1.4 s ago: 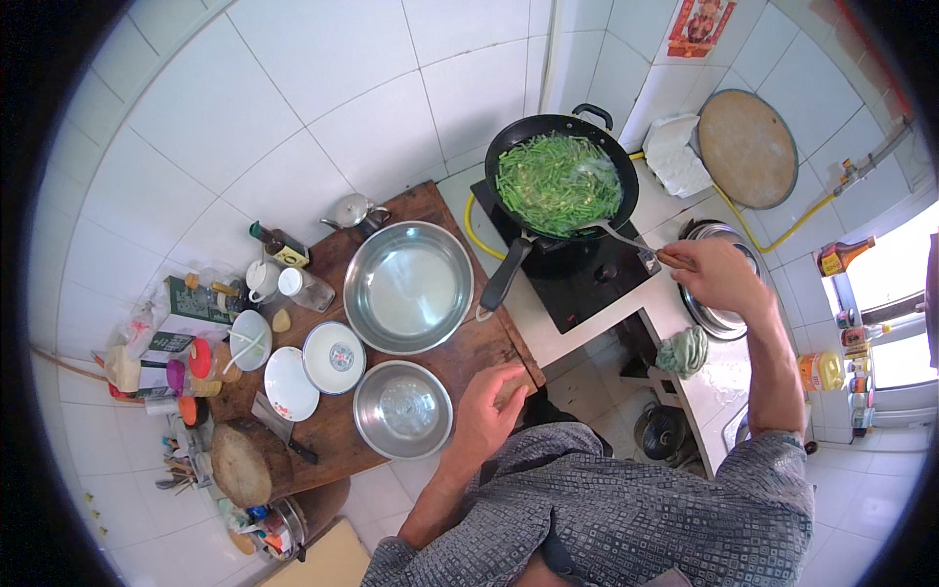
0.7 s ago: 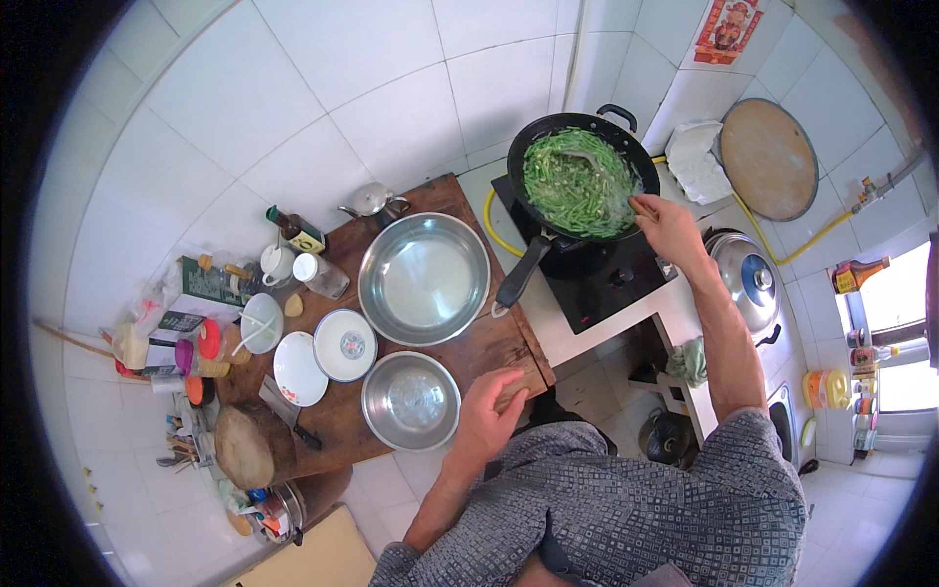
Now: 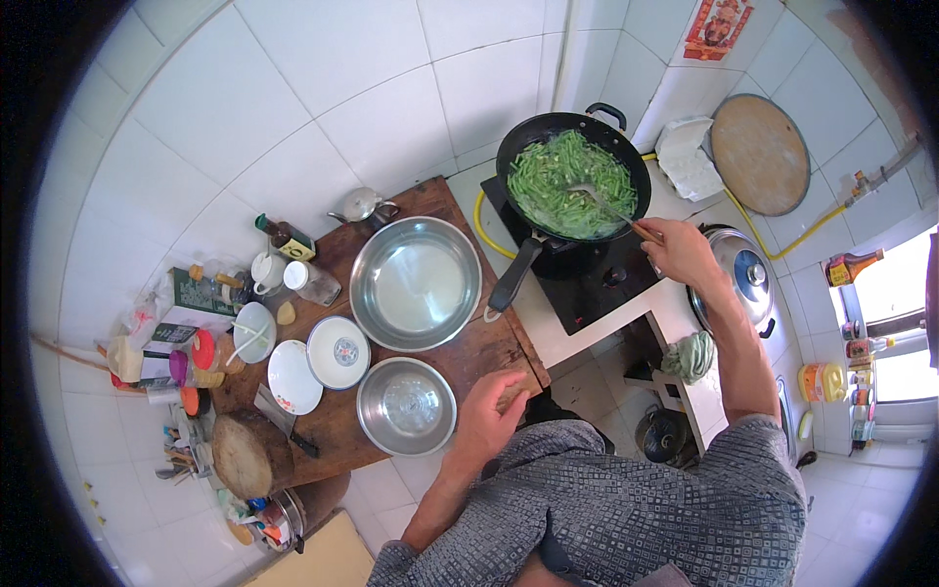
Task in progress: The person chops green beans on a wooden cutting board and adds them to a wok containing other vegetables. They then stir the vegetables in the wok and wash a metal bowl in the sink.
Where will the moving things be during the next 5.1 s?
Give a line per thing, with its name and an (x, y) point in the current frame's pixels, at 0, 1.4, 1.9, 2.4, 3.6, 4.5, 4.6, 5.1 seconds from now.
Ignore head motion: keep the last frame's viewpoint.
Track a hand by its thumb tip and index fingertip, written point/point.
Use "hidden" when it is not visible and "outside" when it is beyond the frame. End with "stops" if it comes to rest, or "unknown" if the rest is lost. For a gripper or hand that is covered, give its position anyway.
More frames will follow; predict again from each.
metal spatula with wooden handle: (612, 213) (595, 190) (621, 163) (464, 295) (479, 382) (408, 382) stops
stainless steel bowl: (405, 406) (405, 406) (405, 406) (408, 407) (400, 421) (488, 400) (509, 405) (617, 444)
left hand: (524, 395)/(519, 376) (524, 399)/(519, 379) (522, 404)/(515, 385) (404, 439)/(380, 436) (379, 464)/(385, 461) (443, 425)/(447, 422) (462, 423)/(465, 421) (586, 446)/(583, 442)
right hand: (648, 246)/(640, 225) (635, 231)/(634, 208) (649, 256)/(646, 245) (539, 405)/(537, 402) (509, 386)/(508, 371) (565, 449)/(562, 446) (572, 457)/(566, 456) (633, 491)/(619, 488)

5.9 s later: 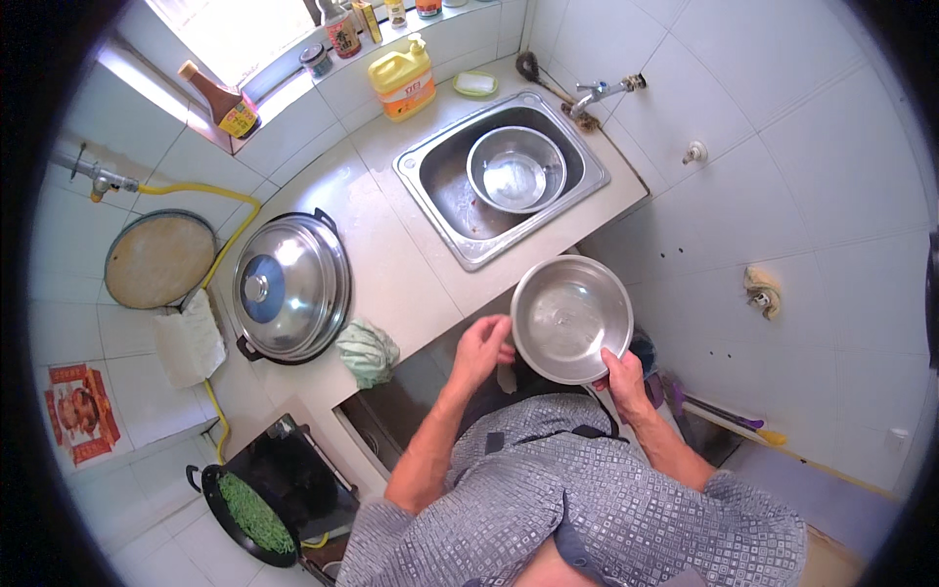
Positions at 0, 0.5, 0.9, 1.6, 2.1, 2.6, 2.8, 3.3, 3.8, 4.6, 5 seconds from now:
stainless steel bowl: (571, 318) (598, 335) (614, 341) (530, 150) (473, 184) (499, 207) (518, 210) (519, 221) (565, 233) (544, 199) (510, 162)
larger stainless steel basin: (516, 170) (516, 172) (516, 174) (480, 181) (428, 214) (393, 258) (385, 275) (384, 264) stops
yellowish dishcloth: (763, 291) (763, 291) (763, 291) (763, 291) (763, 291) (763, 291) (763, 291) (763, 291) (758, 292) (506, 201) (506, 202)
left hand: (505, 320)/(507, 318) (504, 213)/(490, 219) (501, 209)/(498, 206) (461, 219)/(460, 216) (429, 260)/(427, 256) (382, 319)/(379, 314) (377, 332)/(373, 327) (488, 273)/(492, 281) (521, 268)/(529, 271) (514, 240)/(514, 219) (495, 205)/(488, 189)
right hand: (604, 349)/(596, 355) (620, 378)/(610, 380) (634, 384)/(624, 386) (566, 180)/(575, 168) (521, 205)/(517, 214) (544, 242)/(538, 252) (556, 250)/(549, 255) (553, 261)/(545, 269) (767, 307)/(772, 310) (516, 194)/(511, 187) (515, 206)/(517, 201)

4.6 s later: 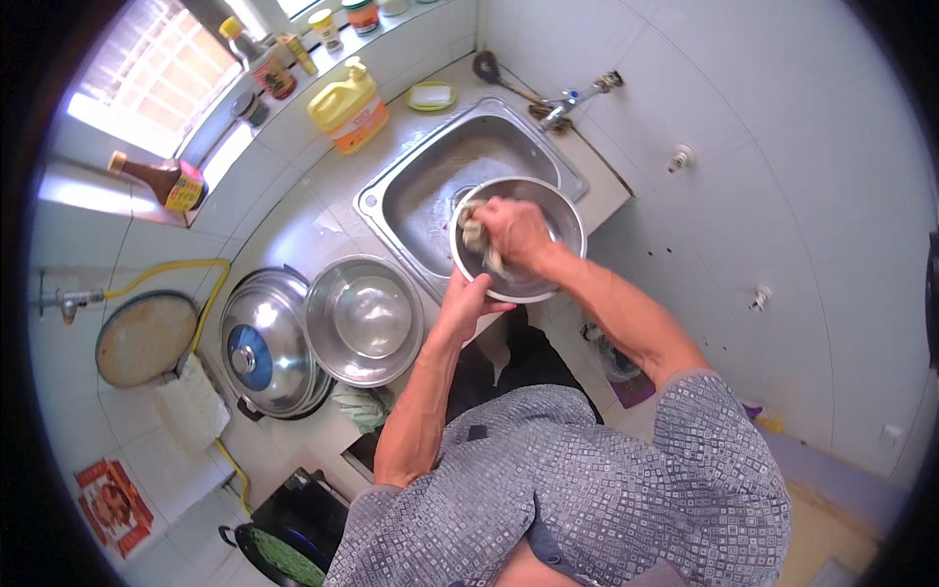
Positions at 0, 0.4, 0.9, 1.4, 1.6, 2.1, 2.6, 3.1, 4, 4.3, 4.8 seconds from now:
stainless steel bowl: (518, 239) (477, 201) (496, 205) (477, 216) (484, 214) (488, 214) (478, 197) (459, 195) (478, 207) (473, 197) (480, 199)
yellowish dishcloth: (478, 236) (479, 225) (436, 179) (489, 190) (495, 186) (465, 159) (462, 215) (474, 204) (440, 150) (442, 143) (464, 226)
left hand: (491, 279)/(490, 253) (468, 239)/(458, 220) (472, 239)/(463, 221) (467, 247)/(442, 226) (479, 243)/(456, 234) (446, 223)/(445, 215) (435, 213)/(443, 219) (421, 215)/(423, 215) (440, 230)/(441, 221) (437, 222)/(437, 215) (438, 215)/(443, 223)
right hand: (489, 225)/(482, 217) (489, 233)/(491, 224) (446, 200)/(428, 188) (508, 187)/(513, 177) (512, 180)/(513, 171) (483, 164)/(470, 154) (478, 229)/(469, 222) (487, 214)/(482, 209) (449, 167)/(436, 152) (457, 163)/(447, 155) (452, 218)/(446, 218)

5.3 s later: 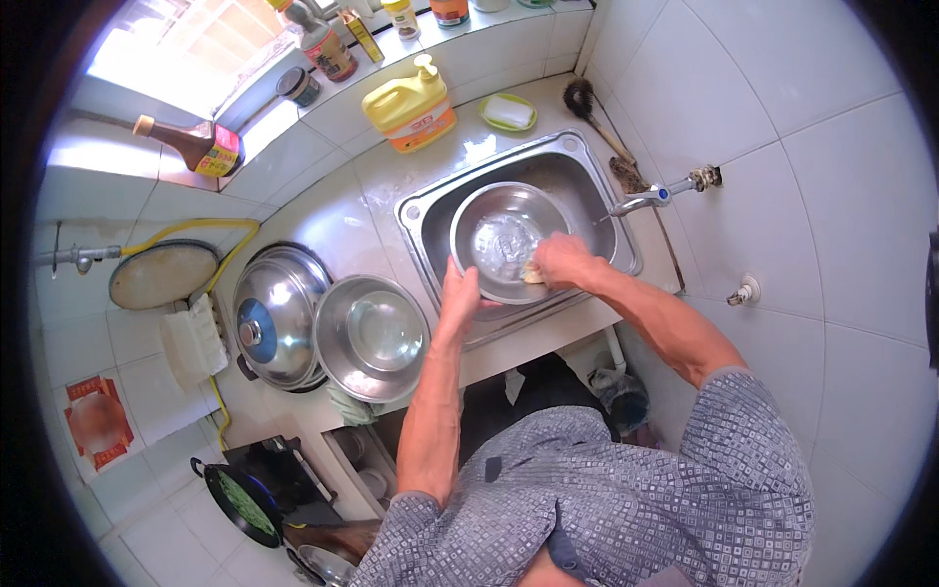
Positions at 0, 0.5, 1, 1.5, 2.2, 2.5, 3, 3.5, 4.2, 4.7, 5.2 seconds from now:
stainless steel bowl: (511, 242) (511, 248) (524, 246) (505, 245) (504, 243) (523, 261) (523, 254) (514, 248) (513, 263) (505, 265) (495, 278)
yellowish dishcloth: (534, 271) (503, 211) (479, 234) (532, 270) (533, 207) (539, 216) (541, 226) (519, 220) (536, 245) (522, 215) (492, 217)
left hand: (473, 267)/(469, 248) (478, 280)/(472, 254) (476, 258)/(481, 252) (466, 267)/(467, 255) (476, 273)/(472, 257) (489, 260)/(472, 266) (476, 253)/(481, 264) (472, 263)/(480, 274) (486, 236)/(478, 233) (489, 238)/(498, 249) (481, 242)/(491, 253)
right hand: (539, 279)/(542, 272) (515, 223)/(513, 219) (483, 230)/(486, 217) (537, 266)/(536, 261) (544, 215)/(546, 197) (553, 215)/(546, 197) (554, 237)/(551, 229) (527, 236)/(525, 228) (527, 272)/(523, 252) (514, 229)/(525, 224) (494, 228)/(494, 220)

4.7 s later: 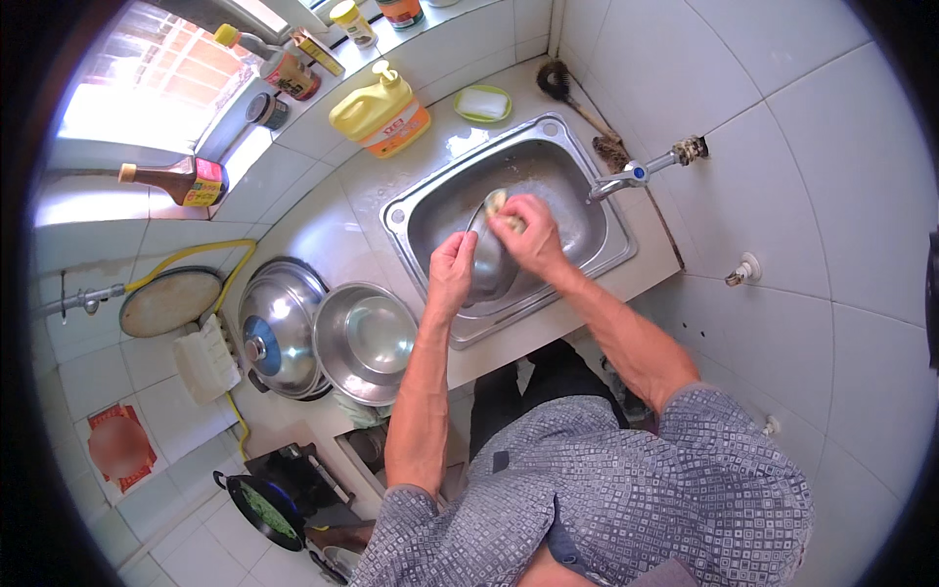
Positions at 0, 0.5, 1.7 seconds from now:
stainless steel bowl: (490, 261) (480, 275) (503, 245)
yellowish dishcloth: (502, 208) (471, 213) (459, 221)
left hand: (472, 235)/(482, 245) (462, 240)/(474, 250) (452, 234)/(477, 226)
right hand: (494, 224)/(506, 217) (473, 225)/(475, 217) (478, 263)/(467, 233)

